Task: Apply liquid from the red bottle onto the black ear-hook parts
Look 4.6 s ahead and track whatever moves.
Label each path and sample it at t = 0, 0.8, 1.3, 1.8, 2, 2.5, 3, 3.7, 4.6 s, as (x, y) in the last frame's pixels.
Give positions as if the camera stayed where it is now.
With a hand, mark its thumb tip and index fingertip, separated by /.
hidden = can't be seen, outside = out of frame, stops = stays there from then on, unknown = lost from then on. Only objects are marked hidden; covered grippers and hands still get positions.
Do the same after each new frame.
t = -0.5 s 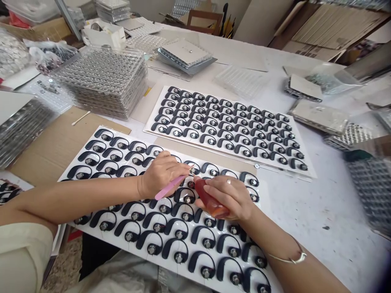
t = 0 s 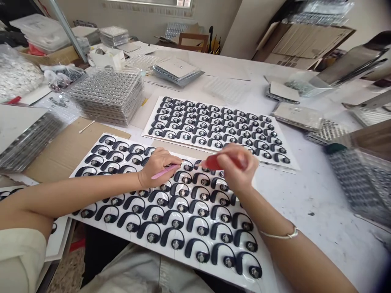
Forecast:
red squeeze bottle: (222, 162) (278, 192) (288, 172) (254, 181) (248, 187) (238, 187) (236, 187) (236, 187) (242, 191)
pink tweezers: (164, 172) (171, 155) (190, 199) (192, 205) stops
left hand: (181, 166)/(182, 165) (184, 158)/(181, 156) (206, 189)/(210, 191) (206, 189)/(204, 191) (206, 189)/(202, 190) stops
right hand: (219, 155)/(220, 155) (283, 177)/(271, 181) (305, 158)/(297, 168) (244, 172)/(250, 173) (234, 180)/(245, 176) (226, 181)/(235, 176) (223, 182)/(233, 177) (223, 181)/(233, 177) (230, 184)/(238, 180)

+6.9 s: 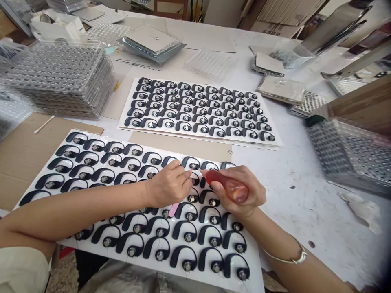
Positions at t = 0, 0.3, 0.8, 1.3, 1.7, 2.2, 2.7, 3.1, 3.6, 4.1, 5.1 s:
red squeeze bottle: (226, 185) (226, 185) (226, 184) (227, 181) (226, 182) (222, 183) (229, 181) (258, 184) (228, 197) (224, 198) (227, 196)
pink tweezers: (177, 201) (177, 202) (177, 201) (175, 192) (174, 193) (172, 183) (169, 153) (173, 224) stops
left hand: (193, 180)/(187, 182) (193, 180)/(187, 182) (192, 178)/(187, 182) (192, 175)/(190, 177) (191, 175)/(188, 177) (188, 169)/(189, 171) (190, 156)/(188, 156) (192, 200)/(190, 202) (191, 201)/(185, 201) stops
right hand: (211, 178)/(222, 173) (212, 179)/(222, 173) (212, 179)/(221, 173) (214, 176)/(222, 171) (213, 178)/(221, 171) (207, 180)/(216, 172) (221, 174)/(228, 171) (260, 171)/(256, 175) (213, 190)/(221, 184) stops

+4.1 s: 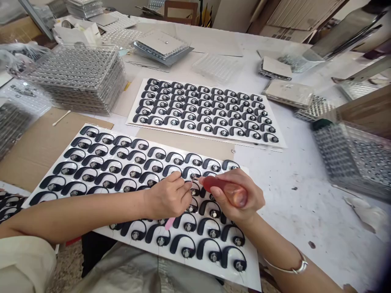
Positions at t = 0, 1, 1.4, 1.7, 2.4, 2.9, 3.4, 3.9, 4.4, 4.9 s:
red squeeze bottle: (224, 190) (227, 188) (228, 188) (234, 192) (228, 194) (229, 196) (229, 198) (229, 198) (231, 194) (230, 193)
right hand: (210, 185)/(220, 178) (212, 183)/(222, 176) (212, 182)/(223, 177) (219, 185)/(231, 179) (213, 188)/(223, 182) (214, 189)/(224, 183) (214, 191)/(223, 186) (214, 192)/(223, 185) (218, 187)/(229, 181) (218, 188)/(227, 181)

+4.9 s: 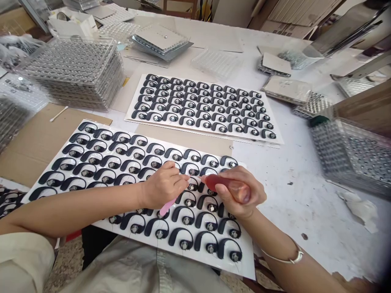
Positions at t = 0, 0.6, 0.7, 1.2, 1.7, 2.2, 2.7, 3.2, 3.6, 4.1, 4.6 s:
red squeeze bottle: (227, 187) (223, 189) (222, 190) (231, 184) (259, 153) (265, 170) (238, 195) (223, 196) (219, 196) (219, 199) (220, 200)
pink tweezers: (169, 203) (167, 190) (166, 190) (164, 184) (168, 178) (170, 224) stops
left hand: (189, 182)/(187, 186) (187, 177)/(190, 177) (187, 177)/(189, 177) (186, 174)/(187, 174) (186, 171)/(189, 171) (190, 202)/(192, 205) (188, 203)/(186, 204) (189, 203)/(182, 205) (190, 205)/(182, 207) stops
right hand: (216, 182)/(224, 175) (211, 186)/(219, 178) (209, 187)/(218, 179) (229, 177)/(232, 175) (278, 140)/(264, 146) (271, 156)/(260, 163) (228, 191)/(230, 183) (210, 193)/(215, 184) (206, 192)/(211, 183) (204, 194)/(211, 185) (204, 195)/(212, 187)

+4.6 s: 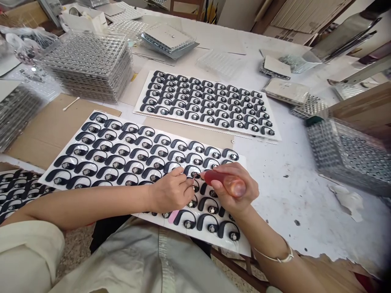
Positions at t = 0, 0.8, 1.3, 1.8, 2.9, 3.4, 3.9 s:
red squeeze bottle: (224, 182) (232, 189) (226, 186) (227, 186) (228, 187) (233, 185) (232, 184)
pink tweezers: (177, 208) (177, 207) (176, 207) (176, 208) (173, 198) (173, 191) (172, 185)
left hand: (197, 191)/(187, 192) (194, 187)/(186, 192) (194, 188)/(186, 191) (193, 187)/(186, 191) (191, 183)/(190, 186) (189, 183)/(193, 185) (190, 181)/(192, 182)
right hand: (209, 178)/(217, 170) (217, 185)/(227, 176) (211, 183)/(219, 173) (212, 183)/(221, 175) (214, 183)/(221, 175) (215, 181)/(225, 175) (217, 180)/(224, 176)

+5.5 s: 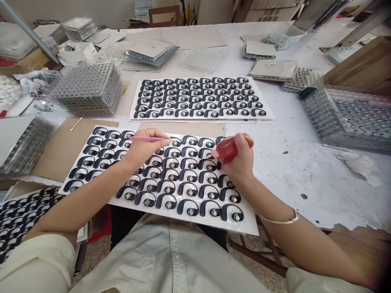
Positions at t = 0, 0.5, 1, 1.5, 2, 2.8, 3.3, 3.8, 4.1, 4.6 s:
red squeeze bottle: (231, 146) (252, 140) (236, 177) (223, 183) (216, 185) (212, 196) (212, 196) (214, 195) (220, 197) (216, 196)
pink tweezers: (148, 139) (160, 212) (181, 221) (185, 223) stops
left hand: (173, 141)/(170, 140) (177, 193)/(182, 194) (184, 196)/(192, 196) (189, 193)/(191, 197) stops
right hand: (235, 136)/(229, 145) (259, 130)/(251, 132) (229, 175)/(231, 167) (214, 183)/(219, 173) (206, 185)/(210, 174) (199, 200)/(205, 185) (199, 199)/(206, 185) (200, 197)/(208, 184) (207, 198)/(214, 185) (202, 198)/(210, 185)

